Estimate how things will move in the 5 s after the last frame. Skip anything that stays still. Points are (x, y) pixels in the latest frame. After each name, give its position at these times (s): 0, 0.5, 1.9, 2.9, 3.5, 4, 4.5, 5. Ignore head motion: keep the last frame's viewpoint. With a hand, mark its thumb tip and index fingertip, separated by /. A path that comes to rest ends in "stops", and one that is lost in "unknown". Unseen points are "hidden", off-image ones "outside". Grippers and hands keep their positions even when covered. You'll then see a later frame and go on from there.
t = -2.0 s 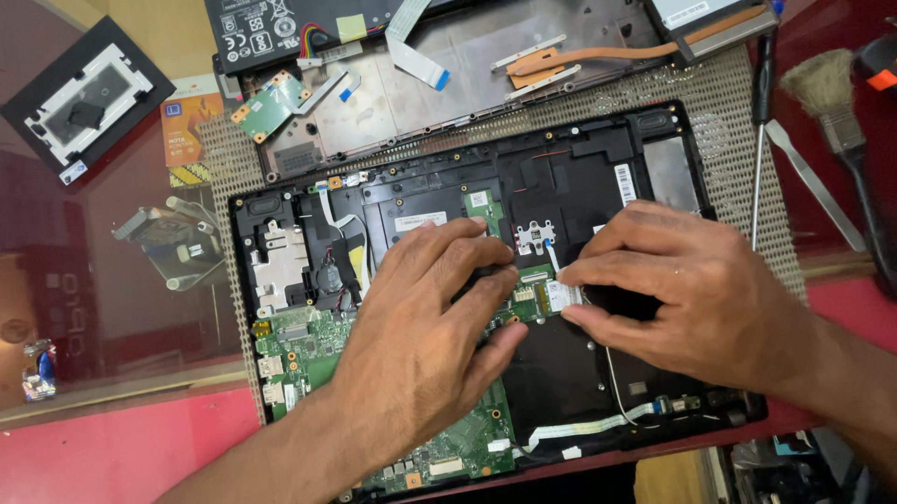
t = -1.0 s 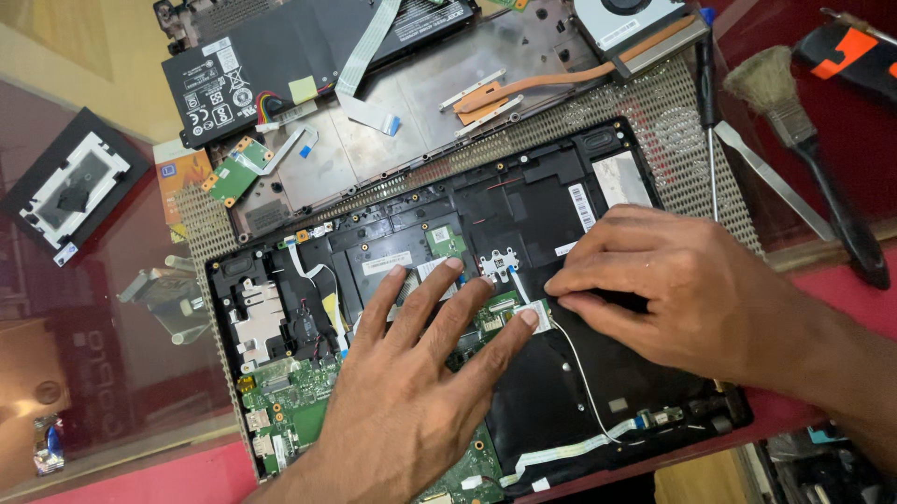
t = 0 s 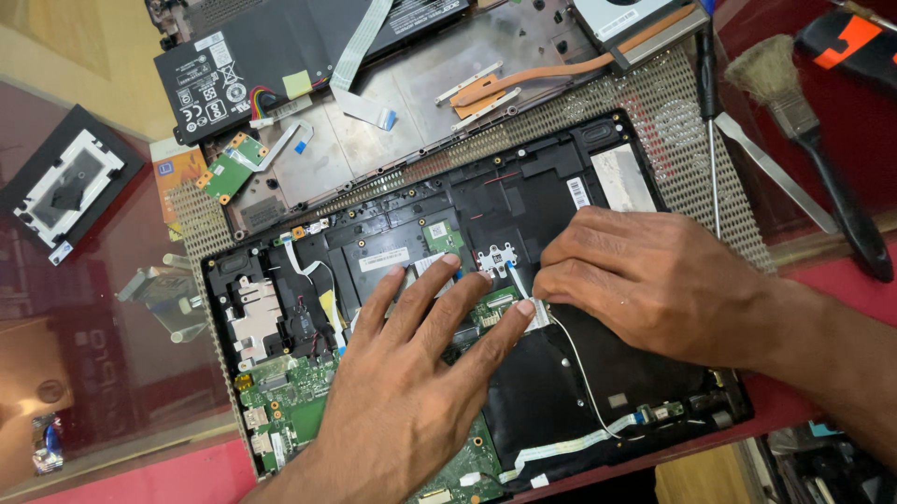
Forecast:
small Wi-Fi card with white label: (534, 314) (528, 318) (557, 299) (544, 302) (527, 330) (512, 356) (497, 364) (507, 341)
left hand: (486, 355)/(525, 308) (495, 357)/(495, 279) (497, 345)/(462, 294) (443, 326)/(470, 318) (443, 328)/(465, 319) (495, 343)/(504, 343) (460, 358)/(484, 341) (433, 334)/(463, 329)
right hand: (541, 286)/(548, 286) (548, 293)/(535, 279) (576, 311)/(590, 296) (560, 323)/(560, 292) (550, 338)/(534, 307) (542, 362)/(525, 322) (543, 363)/(527, 347) (563, 357)/(551, 340)

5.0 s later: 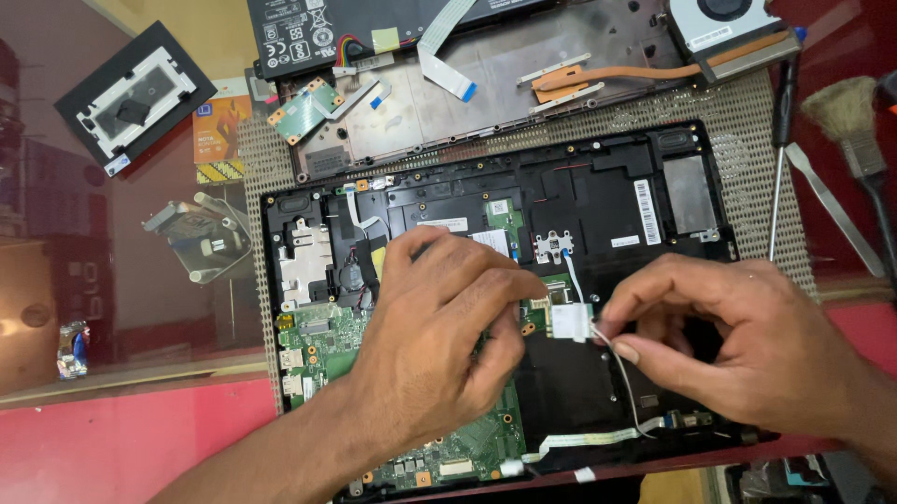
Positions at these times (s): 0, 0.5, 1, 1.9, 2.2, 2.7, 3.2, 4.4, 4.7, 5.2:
small Wi-Fi card with white label: (570, 321) (562, 306) (572, 319) (586, 299) (587, 301) (585, 304) (583, 303) (591, 302) stops
left hand: (509, 299)/(539, 298) (547, 333)/(546, 281) (558, 330)/(555, 303) (541, 333)/(548, 287) (543, 333)/(548, 289) (543, 332)/(548, 290) (545, 329)/(550, 288) stops
right hand: (615, 347)/(606, 330) (582, 353)/(581, 270) (586, 343)/(580, 298) (599, 318)/(595, 286) (599, 318)/(597, 291) (595, 324)/(595, 293) (592, 322)/(593, 291) (602, 313)/(597, 292) (600, 313)/(594, 284) (599, 307)/(592, 286)

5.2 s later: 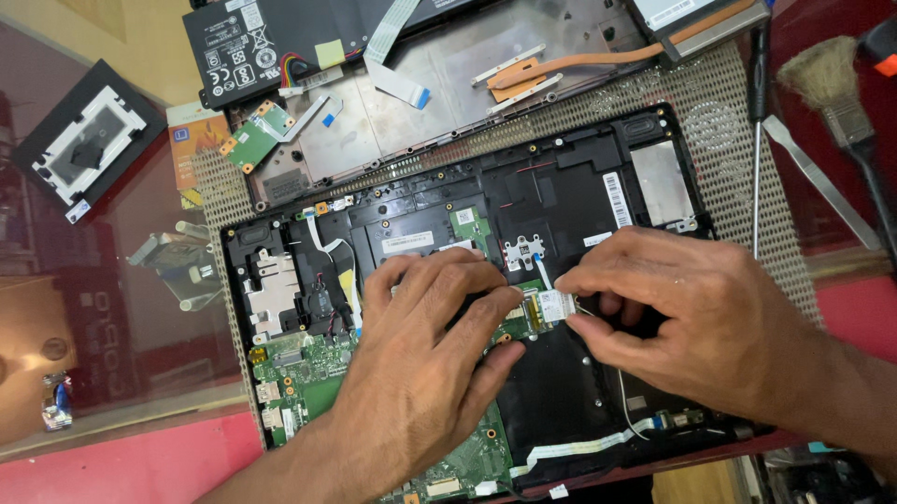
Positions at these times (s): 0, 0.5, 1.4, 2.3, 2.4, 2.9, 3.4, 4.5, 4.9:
left hand: (520, 341)/(520, 301) (519, 344)/(518, 302) (526, 338)/(550, 301) (537, 349)/(553, 299) (535, 348)/(554, 297) (522, 347)/(538, 284) (513, 347)/(533, 283) (518, 349)/(567, 314) (525, 345)/(562, 311)
right hand: (571, 311)/(560, 292) (571, 321)/(560, 294) (593, 313)/(558, 278) (583, 296)/(567, 279) (584, 298)/(567, 281) (579, 296)/(565, 278) (582, 295)/(568, 281) (579, 300)/(573, 292) (634, 243)/(612, 232)

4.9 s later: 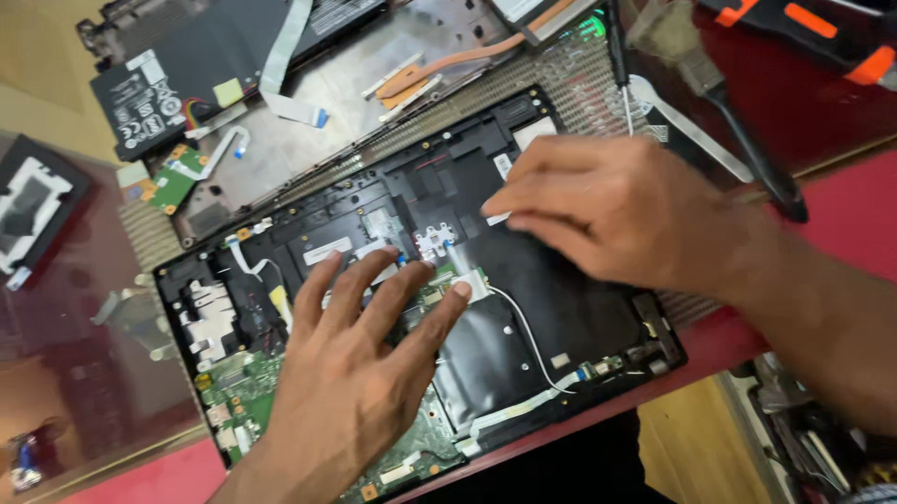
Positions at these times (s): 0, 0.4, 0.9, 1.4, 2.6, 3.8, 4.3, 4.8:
small Wi-Fi card with white label: (472, 287) (474, 286) (472, 287) (468, 290) (454, 294) (462, 293) stops
left hand: (438, 327)/(462, 289) (438, 330)/(466, 287) (428, 333)/(462, 293) (434, 332)/(436, 282) (423, 331)/(413, 282) stops
right hand: (506, 216)/(486, 209) (500, 232)/(479, 224) (498, 260)/(469, 259) (503, 259)/(466, 263) (462, 297)/(452, 276) (477, 309)/(461, 277) stops

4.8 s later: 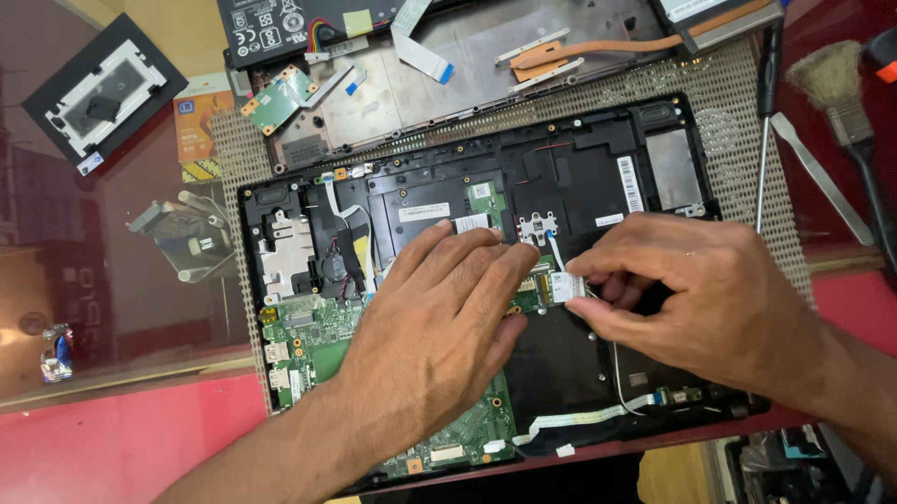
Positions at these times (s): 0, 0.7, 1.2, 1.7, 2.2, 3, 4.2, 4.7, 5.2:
small Wi-Fi card with white label: (566, 287) (567, 286) (563, 286) (553, 286) (552, 288) (550, 286) (557, 283) (581, 267) (592, 252)
left hand: (518, 320)/(531, 257) (513, 316)/(533, 255) (513, 324)/(560, 276) (536, 317)/(568, 277) (533, 317)/(573, 273) (536, 313)/(577, 269) (516, 320)/(551, 269) (505, 303)/(526, 279) (500, 306)/(510, 290)
right hand: (571, 309)/(571, 271) (564, 302)/(564, 265) (567, 293)/(563, 267) (595, 272)/(583, 258) (596, 271)/(591, 264) (598, 275)/(591, 262) (584, 276)/(579, 260) (596, 277)/(577, 259) (605, 268)/(584, 252)

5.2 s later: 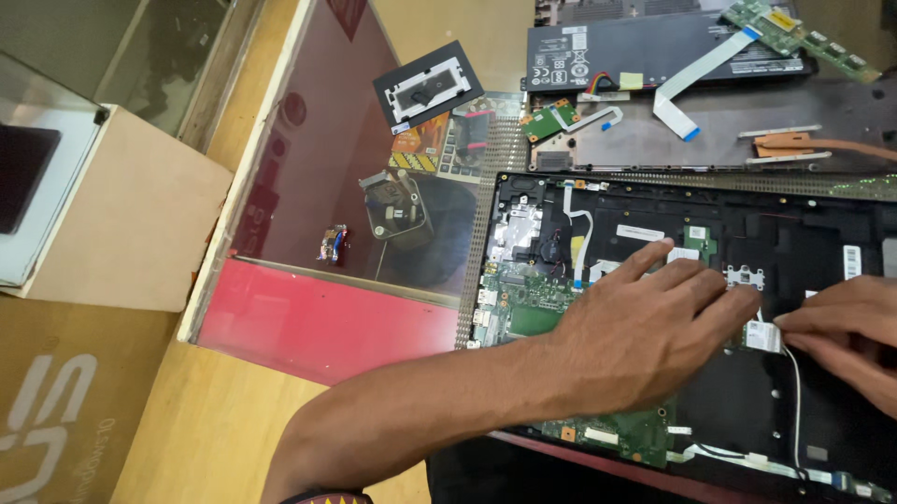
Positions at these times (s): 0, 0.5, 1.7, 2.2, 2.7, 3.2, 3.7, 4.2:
small Wi-Fi card with white label: (762, 336) (830, 334) (838, 338) (829, 344) (813, 329) stops
left hand: (719, 320)/(737, 308) (421, 304)/(426, 280) (470, 418)/(456, 350) (496, 433)/(479, 355) (497, 437)/(491, 357) (434, 350)/(459, 329) (464, 408)/(445, 320) (516, 385)/(514, 315)
right hand: (794, 346)/(774, 324) (847, 336)/(832, 315) (813, 354)/(805, 312) (809, 365)/(801, 320) (832, 370)/(849, 304) outside outside outside

